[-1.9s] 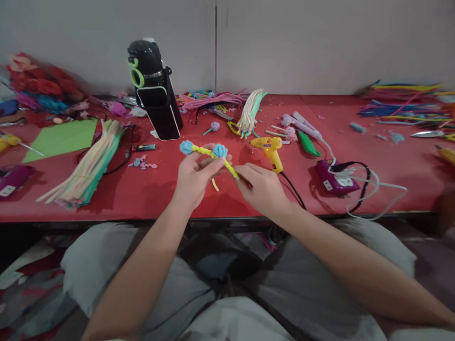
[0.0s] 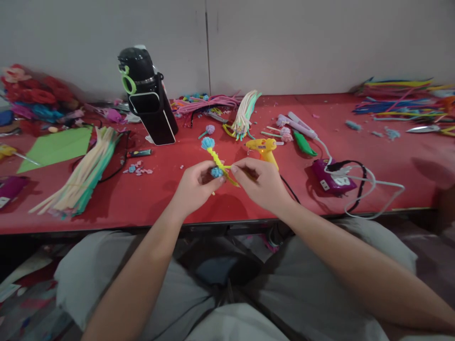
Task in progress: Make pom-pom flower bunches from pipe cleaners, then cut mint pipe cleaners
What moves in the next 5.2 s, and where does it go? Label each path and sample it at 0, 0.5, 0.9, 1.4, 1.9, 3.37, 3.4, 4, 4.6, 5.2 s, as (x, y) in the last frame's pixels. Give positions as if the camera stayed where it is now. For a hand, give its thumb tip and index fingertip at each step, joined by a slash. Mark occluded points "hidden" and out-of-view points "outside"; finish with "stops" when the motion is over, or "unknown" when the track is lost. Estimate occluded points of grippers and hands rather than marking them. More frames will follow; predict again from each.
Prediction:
yellow pipe cleaner sprig with blue pom-poms: (216, 160) (216, 159) (214, 166) (214, 179) (210, 170) (209, 173) (209, 173) (220, 188) (220, 193) (213, 177)
left hand: (229, 180)/(227, 172) (223, 167)/(221, 165) (212, 165)/(214, 166) (207, 172)/(207, 163) (221, 172)/(213, 167) (218, 175)/(212, 162) (218, 175)/(211, 163) (230, 195)/(227, 177) (230, 202)/(231, 187) (216, 181)/(215, 165)
right hand: (232, 169)/(230, 176) (232, 181)/(221, 171) (223, 187)/(221, 176) (227, 173)/(227, 178) (224, 177)/(223, 183) (226, 185)/(232, 197) (227, 186)/(233, 198) (235, 182)/(240, 191) (232, 192)/(238, 198) (226, 195)/(237, 206)

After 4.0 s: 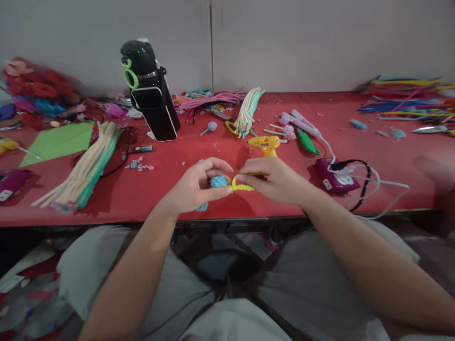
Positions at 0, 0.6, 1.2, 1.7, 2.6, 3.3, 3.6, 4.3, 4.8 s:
yellow pipe cleaner sprig with blue pom-poms: (222, 185) (221, 190) (215, 174) (216, 180) (209, 181) (221, 180) (212, 183) (218, 181) (216, 151)
left hand: (232, 191)/(229, 173) (231, 198)/(232, 184) (218, 178)/(217, 162) (228, 186)/(223, 168) (223, 180)/(220, 164) (222, 187)/(229, 172) (226, 192)/(221, 178) (223, 186)/(227, 174) (227, 166)/(225, 171)
right hand: (236, 179)/(241, 188) (234, 188)/(239, 195) (228, 192)/(238, 203) (231, 175)/(236, 185) (232, 171)/(240, 186) (230, 185)/(236, 194) (233, 189)/(237, 191) (230, 171)/(241, 182) (239, 167)/(237, 167)

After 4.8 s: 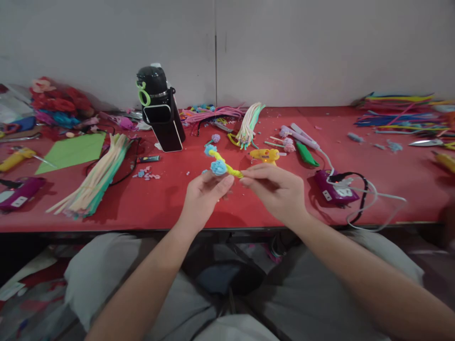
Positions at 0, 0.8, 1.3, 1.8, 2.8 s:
yellow pipe cleaner sprig with blue pom-poms: (221, 164) (225, 173) (229, 171) (224, 165) (212, 170)
left hand: (231, 178)/(229, 182) (237, 199)/(234, 197) (232, 196)/(234, 195) (236, 184)/(231, 191) (229, 184)/(224, 197)
right hand: (242, 179)/(241, 179) (236, 201)/(238, 203) (234, 207)/(235, 205) (225, 195)/(235, 196) (226, 189)/(231, 199)

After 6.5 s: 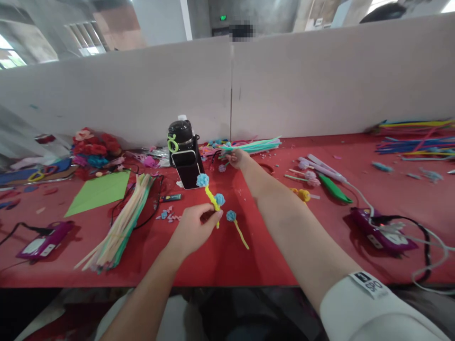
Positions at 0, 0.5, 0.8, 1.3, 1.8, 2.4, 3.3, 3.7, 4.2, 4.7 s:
yellow pipe cleaner sprig with blue pom-poms: (213, 199) (215, 199) (214, 198) (217, 200) (212, 193) (228, 208) (248, 219) (223, 210) (234, 208) (239, 211)
single blue pom-pom on a pale yellow stem: (237, 227) (237, 227) (237, 227) (237, 227) (237, 227) (237, 227) (237, 227) (237, 227) (244, 228) (261, 217)
small bundle of mint, cream and pink pipe cleaners: hidden hidden (249, 142) (258, 113) (258, 163) stops
long yellow pipe cleaner: hidden hidden hidden (265, 76) (280, 126) (313, 231) (310, 271) (302, 264) (297, 269) (291, 269)
left hand: (222, 212)/(218, 222) (224, 211)/(220, 220) (223, 211)/(218, 222) (226, 212)/(222, 223) (227, 207)/(225, 216) (250, 220)/(246, 218) (271, 242)/(263, 238) (239, 220)/(230, 224) (243, 220)/(235, 224) (256, 228)/(248, 225)

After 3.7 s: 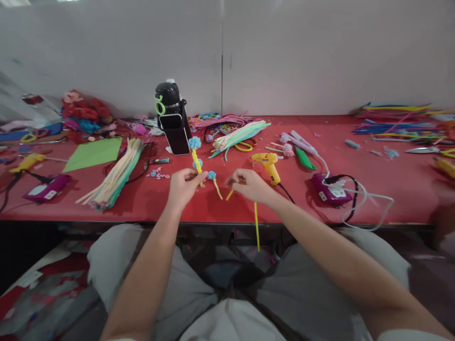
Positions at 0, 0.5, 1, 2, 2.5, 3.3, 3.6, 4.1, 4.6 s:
yellow pipe cleaner sprig with blue pom-poms: (198, 164) (207, 163) (210, 165) (220, 165) (214, 169) (210, 166) (212, 168) (229, 167) (227, 166)
single blue pom-pom on a pale yellow stem: (215, 184) (216, 183) (224, 166) (226, 163) (225, 166) (223, 162) (227, 163) (235, 165) (236, 165)
long yellow pipe cleaner: (255, 206) (254, 214) (244, 205) (241, 210) (248, 201) (236, 194) (249, 209) (245, 211) (239, 210)
left hand: (209, 172)/(203, 178) (213, 171)/(208, 177) (221, 176)/(218, 178) (229, 185)/(226, 182) (226, 181)/(226, 181) (223, 177)/(225, 180) (224, 179)/(227, 180) (228, 182)/(228, 181) (226, 179)/(220, 179)
right hand: (233, 186)/(237, 184) (219, 189)/(225, 190) (222, 170)/(229, 177) (223, 174)/(226, 180) (240, 165)/(237, 165) (240, 180)/(237, 172) (230, 180)/(227, 179) (227, 173)/(228, 176) (228, 174)/(231, 177)

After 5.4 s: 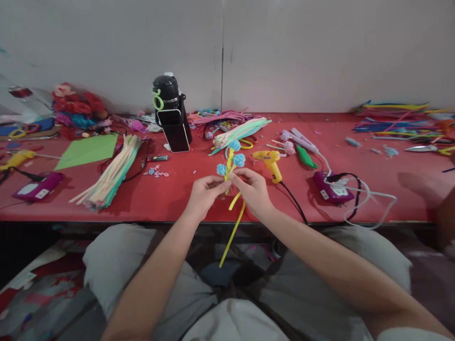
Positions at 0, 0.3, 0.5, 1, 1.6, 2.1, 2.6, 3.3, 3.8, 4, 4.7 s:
yellow pipe cleaner sprig with blue pom-poms: (230, 165) (227, 165) (229, 165) (220, 165) (225, 164) (232, 167) stops
single blue pom-pom on a pale yellow stem: (237, 163) (234, 163) (236, 163) (226, 159) (233, 161) (238, 165) stops
left hand: (233, 183)/(229, 182) (232, 183)/(232, 183) (231, 181)/(231, 184) (227, 178)/(225, 179) (229, 180)/(229, 179) (231, 186)/(230, 188) (226, 178)/(224, 182) (230, 181)/(229, 183) (230, 187)/(228, 191) (230, 186)/(231, 188) (230, 186)/(231, 196)
right hand: (230, 174)/(230, 177) (228, 176)/(229, 177) (227, 176)/(230, 179) (225, 184)/(225, 178) (225, 176)/(228, 179) (226, 179)/(227, 186) (227, 177)/(229, 183) (228, 177)/(230, 182) (225, 181)/(227, 188) (226, 179)/(228, 184) (226, 178)/(230, 186)

